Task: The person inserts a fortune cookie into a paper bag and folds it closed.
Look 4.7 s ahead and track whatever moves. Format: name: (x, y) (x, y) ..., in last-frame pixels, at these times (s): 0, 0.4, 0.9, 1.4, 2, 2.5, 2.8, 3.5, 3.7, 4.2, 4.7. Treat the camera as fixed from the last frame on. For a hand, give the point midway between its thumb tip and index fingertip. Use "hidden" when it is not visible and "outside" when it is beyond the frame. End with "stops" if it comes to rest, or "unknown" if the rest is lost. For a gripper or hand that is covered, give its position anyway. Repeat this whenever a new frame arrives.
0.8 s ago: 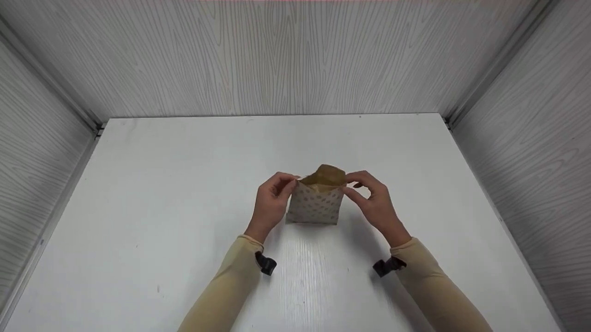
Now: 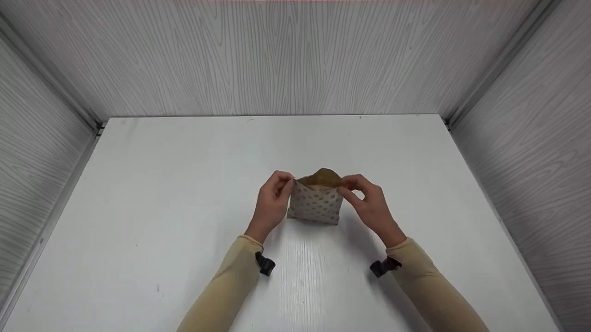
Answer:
polka-dot paper bag: (316, 201) (316, 202) (318, 208) (318, 212) (319, 220) (320, 221) (319, 216) (323, 216) (325, 215) (328, 218) (330, 219)
left hand: (291, 177) (299, 177) (295, 184) (300, 184) (300, 182) (297, 186) (303, 187) (308, 189) (307, 189) (310, 191) (314, 193)
right hand: (334, 182) (332, 185) (337, 185) (333, 187) (336, 185) (337, 190) (340, 188) (332, 195) stops

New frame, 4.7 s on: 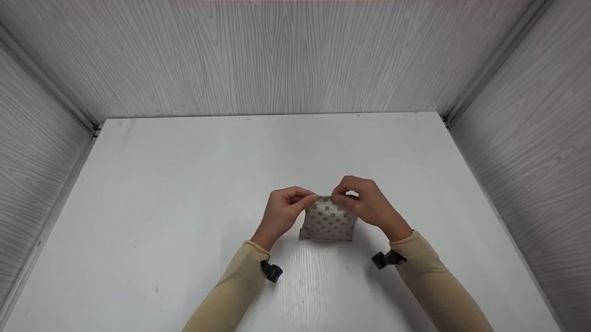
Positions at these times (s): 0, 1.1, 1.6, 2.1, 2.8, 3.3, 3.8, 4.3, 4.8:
polka-dot paper bag: (329, 219) (324, 218) (319, 218) (316, 219) (321, 217) (325, 217) (326, 218) (327, 221) (329, 230)
left hand: (312, 193) (311, 191) (301, 189) (296, 188) (299, 190) (301, 190) (302, 192) (306, 192) (302, 189)
right hand: (328, 195) (329, 193) (337, 192) (341, 192) (333, 193) (333, 191) (335, 192) (328, 191) (329, 189)

